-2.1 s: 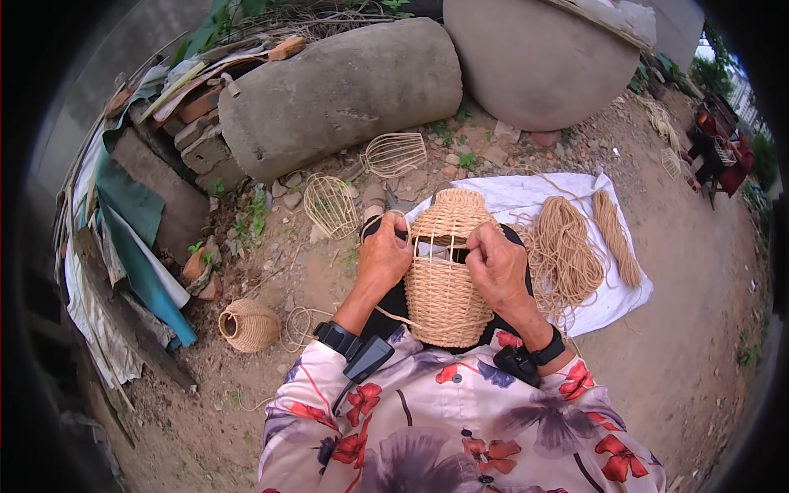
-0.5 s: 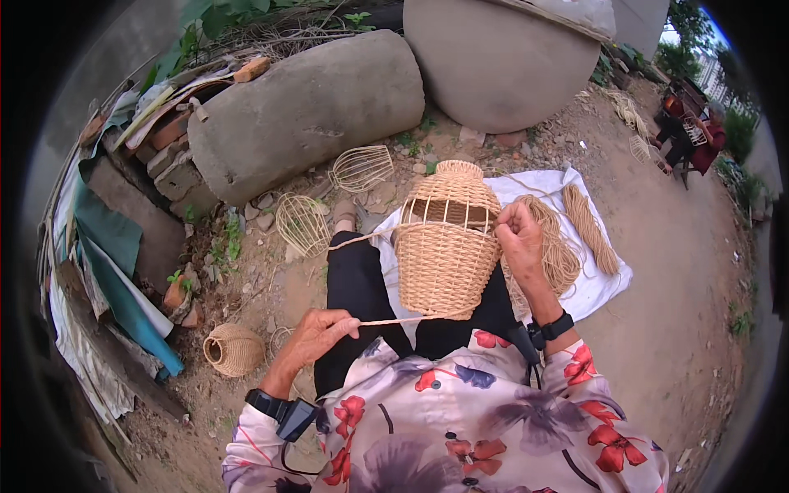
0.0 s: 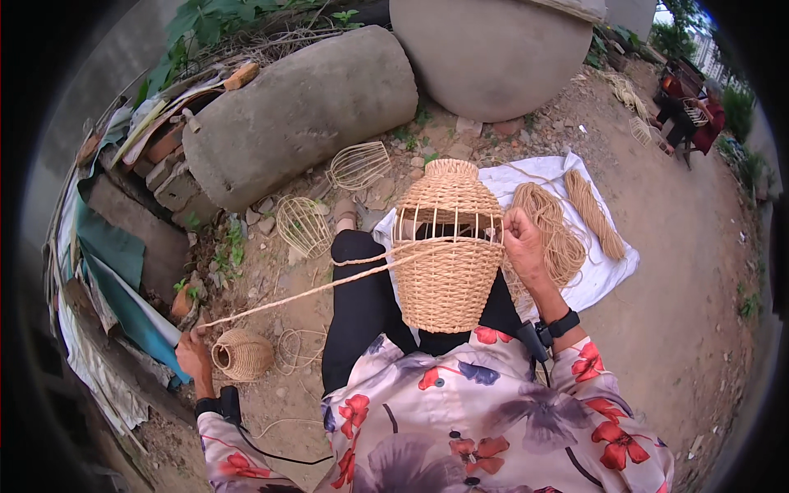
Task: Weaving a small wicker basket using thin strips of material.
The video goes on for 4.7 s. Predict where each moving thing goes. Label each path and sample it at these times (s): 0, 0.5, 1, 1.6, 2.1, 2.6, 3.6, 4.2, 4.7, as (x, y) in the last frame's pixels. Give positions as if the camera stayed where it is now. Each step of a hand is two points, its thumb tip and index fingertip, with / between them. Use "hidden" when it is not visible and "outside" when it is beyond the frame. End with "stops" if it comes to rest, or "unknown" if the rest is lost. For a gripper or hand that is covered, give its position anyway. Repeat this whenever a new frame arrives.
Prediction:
partly woven wicker basket: (448, 248) (418, 261) stops
tan weaving strand: (308, 292) (346, 295) (372, 295) (349, 240) (352, 245) (345, 265) (365, 265) (365, 293) (353, 253)
left hand: (199, 327)/(199, 336) (275, 292)/(271, 285) (357, 292)/(366, 300) (376, 248)/(378, 246) (386, 255)/(382, 242) (354, 267)/(352, 265) (389, 241)/(388, 233) (364, 254)/(357, 238) (350, 258)/(340, 241)
right hand: (502, 229)/(503, 229) (465, 246)/(467, 244) (468, 247)/(470, 245) (473, 250)/(476, 250) (465, 248)/(467, 247) (462, 245)/(464, 243) (435, 239)/(441, 227) (450, 244)/(451, 237) (455, 242)/(457, 236)

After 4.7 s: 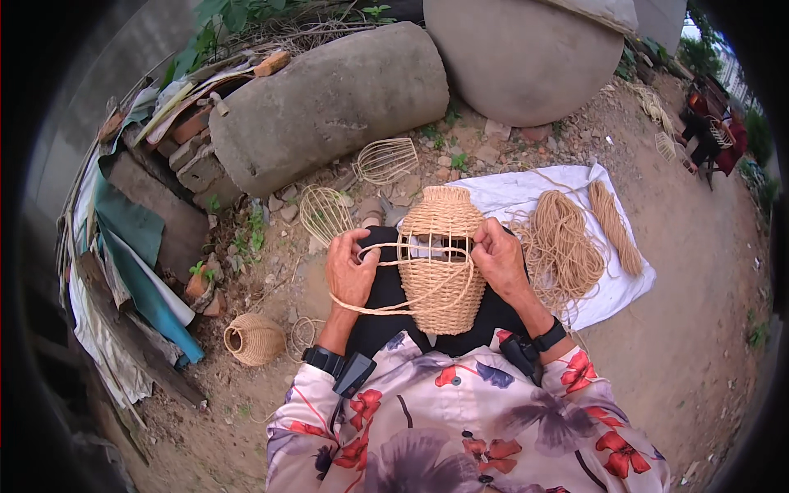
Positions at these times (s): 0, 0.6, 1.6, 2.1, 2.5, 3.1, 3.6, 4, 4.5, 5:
tan weaving strand: (376, 246) (358, 315) (369, 259) (345, 237) (335, 236) (359, 257) (321, 294) (382, 307) (414, 295) (402, 221)
left hand: (373, 252)/(365, 234) (413, 249)/(403, 243) (321, 263)/(318, 246) (286, 268)/(286, 268) (365, 251)/(369, 254) (401, 251)/(393, 252) (240, 298)/(237, 299) (387, 262)/(386, 255) (389, 297)/(391, 298) (429, 234)/(431, 224)
right hand: (479, 245)/(482, 238) (477, 247)/(480, 242) (482, 246)/(484, 241) (483, 247)/(484, 242) (489, 255)/(493, 252) (485, 254)/(489, 251) (491, 251)/(494, 248) (490, 252)/(493, 249) (498, 248)/(500, 247) (466, 266)/(468, 256)

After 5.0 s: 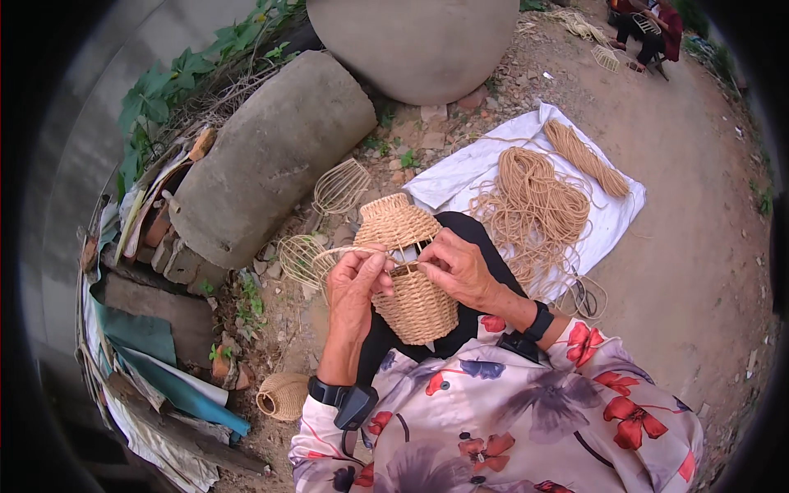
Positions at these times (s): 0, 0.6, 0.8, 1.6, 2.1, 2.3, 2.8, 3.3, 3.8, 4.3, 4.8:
tan weaving strand: (351, 250) (364, 227) (353, 235) (344, 276) (371, 190) (345, 275) (261, 311) (345, 297) (402, 245) (336, 311) (360, 282)
left hand: (374, 255)/(376, 243) (394, 261)/(403, 245) (398, 262)/(405, 246) (403, 266)/(402, 227) (386, 277)/(376, 255) (294, 305)/(290, 280) (296, 308)/(303, 299) (335, 289)/(345, 286) (375, 265)/(359, 255) (300, 323)/(291, 320) (351, 291)/(341, 282)
right hand: (426, 268)/(423, 258) (423, 272)/(421, 266) (424, 269)/(420, 261) (430, 273)/(420, 265) (420, 257)/(423, 243) (426, 255)/(429, 245) (428, 254)/(432, 246) (429, 253)/(434, 244) (426, 253)/(433, 247) (428, 254)/(432, 246) (394, 259)/(397, 250)

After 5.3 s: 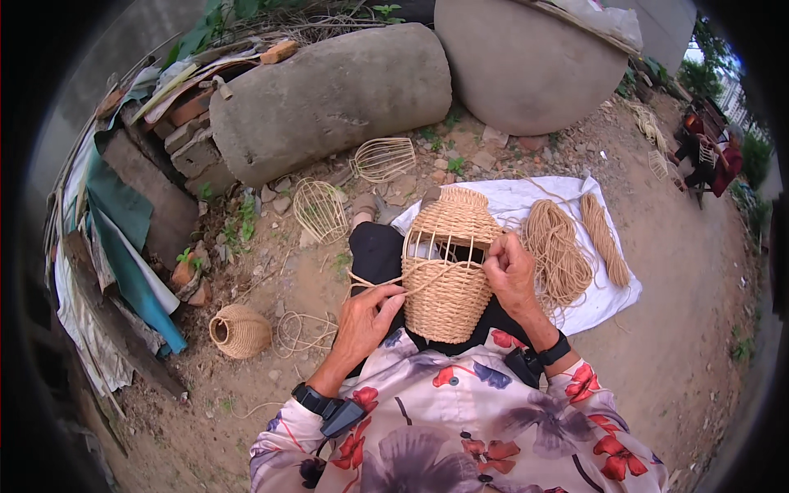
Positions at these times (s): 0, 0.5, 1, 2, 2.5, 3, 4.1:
tan weaving strand: (388, 286) (371, 240) (388, 212) (372, 258) (336, 235) (361, 261) (386, 235)
left hand: (398, 294)/(398, 287) (399, 250)/(403, 255) (417, 249)/(411, 239) (331, 241)/(341, 234) (283, 254)/(288, 252) (306, 246)/(316, 241) (424, 251)/(417, 257)
right hand: (491, 257)/(495, 252) (493, 262)/(496, 260) (490, 264)/(493, 262) (487, 254)/(490, 250) (493, 254)/(495, 251) (494, 254)/(497, 252) (474, 247)/(486, 237)

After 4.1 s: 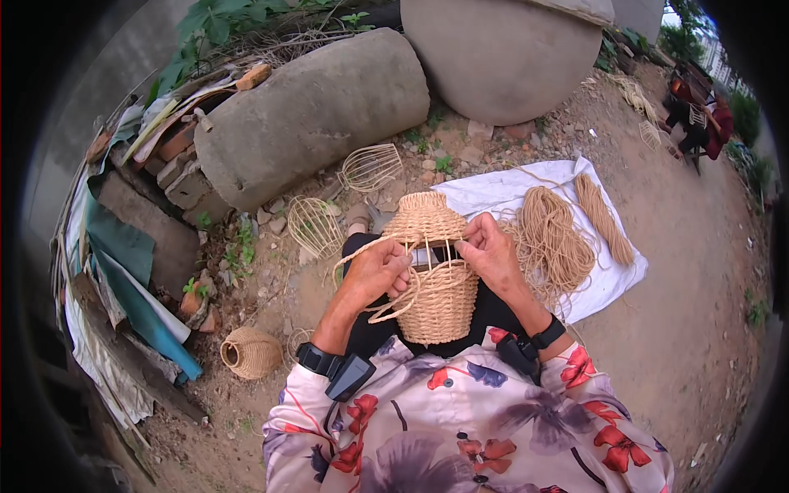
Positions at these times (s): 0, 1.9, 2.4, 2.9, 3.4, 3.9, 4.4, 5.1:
tan weaving strand: (370, 246) (369, 279) (364, 237) (349, 271) (341, 281) (369, 247) (320, 301) (378, 268)
left hand: (409, 257)/(404, 264) (366, 271)/(379, 288) (397, 260)/(394, 259) (373, 267)/(363, 255) (286, 289)/(294, 294) (367, 255)/(376, 262) (285, 273)/(292, 269) (385, 258)/(379, 268)
right hand: (459, 248)/(471, 236) (475, 255)/(486, 246) (476, 259)/(488, 249) (472, 254)/(484, 247) (480, 251)/(490, 244) (483, 253)/(492, 248) stops

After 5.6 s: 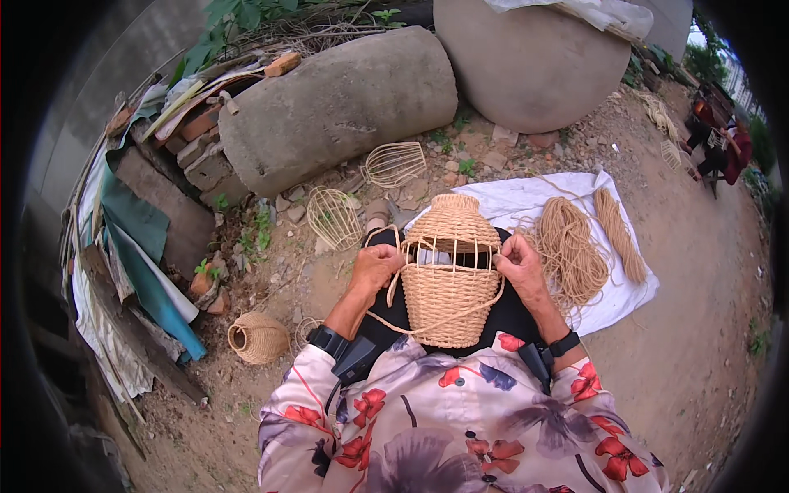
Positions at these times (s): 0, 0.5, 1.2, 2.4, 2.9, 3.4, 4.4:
tan weaving strand: (396, 265) (397, 264) (389, 224) (352, 276) (407, 262) (382, 235) (369, 261)
left hand: (409, 256)/(402, 260) (404, 253)/(404, 250) (419, 255)/(413, 236) (301, 282)/(299, 278) (379, 254)/(385, 256) (399, 250)/(403, 241) (322, 262)/(327, 251)
right hand: (494, 257)/(506, 259) (494, 259)/(505, 260) (481, 246)/(490, 251) (489, 250)/(496, 249) (494, 260)/(504, 260) (494, 261)/(505, 262) (500, 254)/(508, 256)

